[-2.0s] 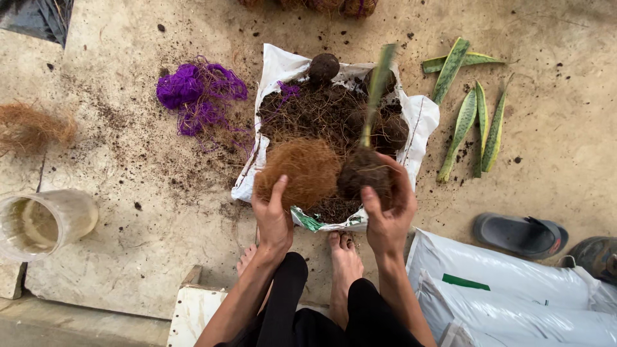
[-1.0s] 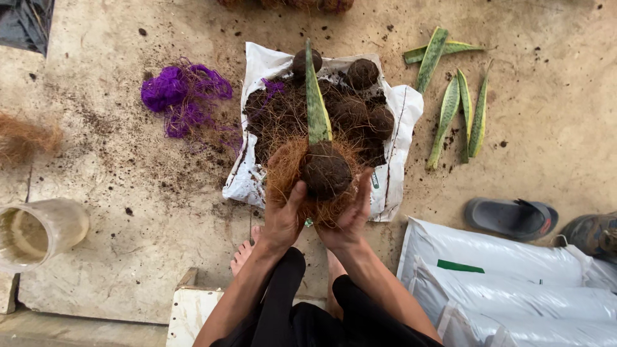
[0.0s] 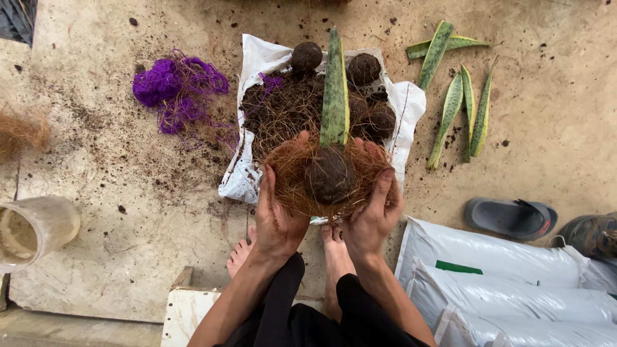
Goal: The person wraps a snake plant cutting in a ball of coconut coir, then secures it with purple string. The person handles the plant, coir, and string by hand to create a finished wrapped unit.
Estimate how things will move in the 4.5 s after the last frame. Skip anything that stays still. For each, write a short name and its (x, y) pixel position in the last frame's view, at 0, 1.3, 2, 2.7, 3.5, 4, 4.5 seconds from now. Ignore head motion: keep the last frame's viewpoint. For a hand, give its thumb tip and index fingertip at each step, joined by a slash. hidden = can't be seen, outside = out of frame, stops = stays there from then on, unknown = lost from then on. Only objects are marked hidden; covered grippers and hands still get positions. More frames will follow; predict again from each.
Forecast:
snake plant cutting in soil ball: (332, 154) (351, 156) (351, 159) (327, 162) (288, 148) (292, 158) (297, 157)
wad of brown coconut coir: (328, 179) (351, 182) (350, 183) (334, 187) (320, 160) (328, 170) (331, 169)
left hand: (266, 170)/(295, 143) (328, 204)/(338, 162) (310, 203)/(357, 167) (335, 193)/(334, 157) (288, 150)/(301, 131) (313, 170)/(301, 123) (300, 165)/(296, 118)
right hand: (386, 171)/(370, 146) (390, 176)/(375, 147) (330, 217)/(367, 150) (361, 181)/(349, 158) (338, 193)/(366, 158) (359, 177)/(346, 171) (371, 159)/(366, 154)

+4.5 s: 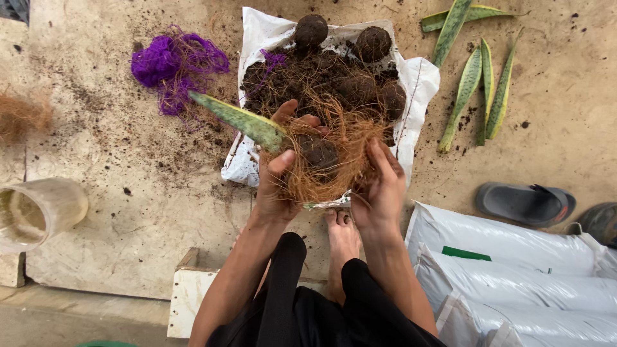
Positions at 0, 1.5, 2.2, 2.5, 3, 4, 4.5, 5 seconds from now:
snake plant cutting in soil ball: (294, 145) (296, 153) (305, 155) (317, 144) (322, 146) (287, 153) (294, 155) (294, 165)
wad of brown coconut coir: (331, 157) (328, 152) (329, 168) (327, 165) (328, 169) (318, 178) (327, 157) (331, 170)
left hand: (295, 154)/(292, 103) (317, 166)/(312, 139) (315, 158)/(318, 140) (327, 179)/(330, 129) (333, 186)/(331, 126) (298, 162)/(303, 132) (335, 183)/(305, 124) (325, 179)/(311, 142)
right hand: (374, 146)/(369, 141) (335, 180)/(339, 154) (319, 202)/(346, 153) (338, 178)/(348, 165) (351, 163)/(353, 149) (348, 155)/(367, 122) (350, 174)/(354, 156) (361, 187)/(352, 172)

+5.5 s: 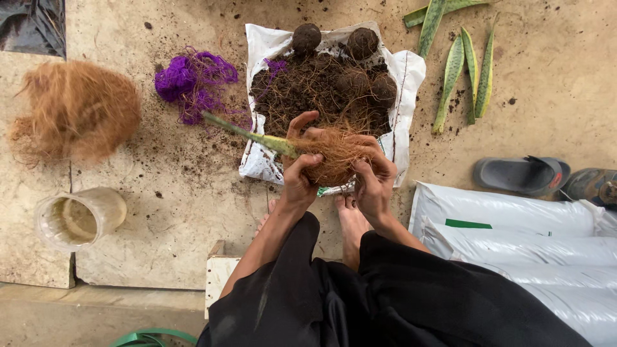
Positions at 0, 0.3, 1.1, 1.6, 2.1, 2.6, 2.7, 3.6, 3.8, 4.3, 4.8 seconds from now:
snake plant cutting in soil ball: (301, 150) (325, 140) (311, 138) (290, 132) (305, 141) (306, 148) (305, 148) (343, 145) (348, 148) (335, 146) (324, 131)
wad of brown coconut coir: (332, 156) (343, 147) (334, 148) (313, 141) (330, 154) (328, 164) (328, 165) (350, 162) (351, 161) (341, 159) (331, 147)
left hand: (321, 162)/(314, 115) (323, 140)/(328, 129) (338, 151)/(306, 105) (301, 139)/(285, 96) (321, 147)/(306, 111) (310, 154)/(322, 124) (318, 160)/(322, 118) (347, 150)/(352, 147) (349, 156)/(349, 147) (338, 153)/(343, 149) (331, 144)/(328, 124)
right hand: (356, 160)/(346, 151) (358, 157)/(355, 151) (361, 159)/(355, 147) (337, 172)/(337, 163) (354, 174)/(359, 146) (358, 155)/(354, 153) (358, 161)/(355, 145) (369, 152)/(362, 131) (367, 144)/(369, 116) (352, 154)/(351, 140) (337, 164)/(337, 135)

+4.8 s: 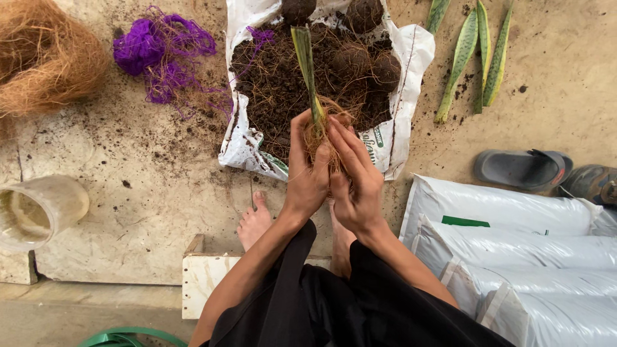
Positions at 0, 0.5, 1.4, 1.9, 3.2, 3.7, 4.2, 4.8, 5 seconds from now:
snake plant cutting in soil ball: (321, 125) (339, 141) (318, 139) (295, 125) (289, 135) (333, 147) (334, 143) (349, 141) (345, 137)
wad of brown coconut coir: (328, 145) (348, 162) (334, 166) (319, 145) (318, 160) (349, 170) (350, 164) (349, 163) (343, 162)
left hand: (328, 140)/(326, 117) (355, 169)/(349, 139) (315, 136)/(336, 122) (280, 123)/(309, 112) (291, 139)/(285, 100) (335, 148)/(340, 116) (342, 146)/(346, 137) (346, 160)/(349, 126) (342, 145)/(344, 133)
right hand: (334, 164)/(335, 131) (365, 147)/(372, 126) (360, 136)/(362, 135) (327, 166)/(324, 159) (364, 148)/(330, 145) (389, 151)/(365, 159) (387, 163)/(366, 138) (374, 142)/(360, 131) (363, 143)/(357, 119)

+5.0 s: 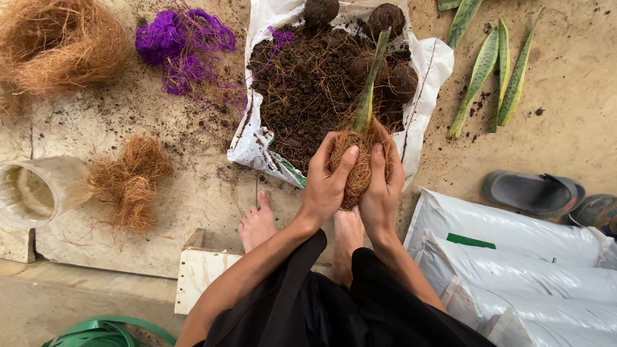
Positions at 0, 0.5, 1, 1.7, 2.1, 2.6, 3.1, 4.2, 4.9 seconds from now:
snake plant cutting in soil ball: (359, 143) (347, 142) (354, 141) (370, 148) (350, 134) (345, 131) (348, 126) (341, 120) (330, 127)
wad of brown coconut coir: (355, 167) (341, 166) (348, 165) (351, 170) (330, 155) (325, 147) (337, 134) (341, 123) (328, 130)
left hand: (356, 150)/(358, 138) (335, 144)/(339, 131) (339, 149)/(353, 149) (359, 156)/(363, 140) (300, 133)/(327, 126) (291, 131)/(333, 132) (309, 132)/(323, 118) (331, 129)/(327, 108) (294, 158)/(291, 136)
right hand: (377, 149)/(372, 125) (334, 181)/(348, 136) (368, 171)/(359, 131) (375, 173)/(363, 156) (324, 197)/(369, 145) (319, 178)/(320, 153) (322, 178)/(318, 166) (338, 142)/(353, 117) (318, 165)/(315, 151)

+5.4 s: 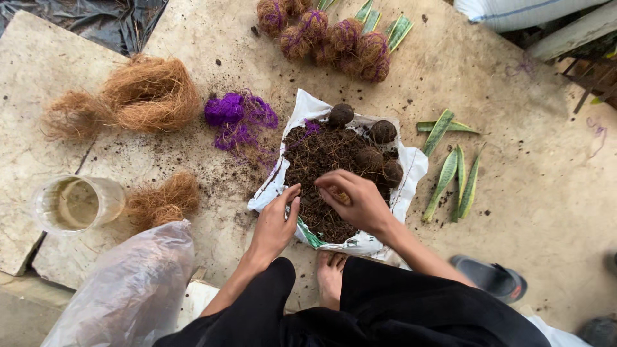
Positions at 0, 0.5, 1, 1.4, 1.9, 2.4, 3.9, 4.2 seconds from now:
short piece of purple string: (311, 126) (311, 126) (311, 126) (311, 126) (300, 119) (309, 131) (397, 186) (397, 182)
left hand: (298, 198)/(297, 185) (289, 171)/(287, 166) (282, 132)/(274, 128) (287, 135)/(285, 125) (293, 131)/(291, 125) (269, 100)/(271, 104) (389, 202)/(394, 177) (359, 169)/(352, 178)
right hand: (322, 194)/(318, 184) (305, 150)/(308, 147) (300, 127)/(300, 120) (302, 130)/(302, 128) (301, 128)/(302, 122) (318, 123)/(318, 121) (402, 190)/(392, 199) (435, 180)/(423, 194)

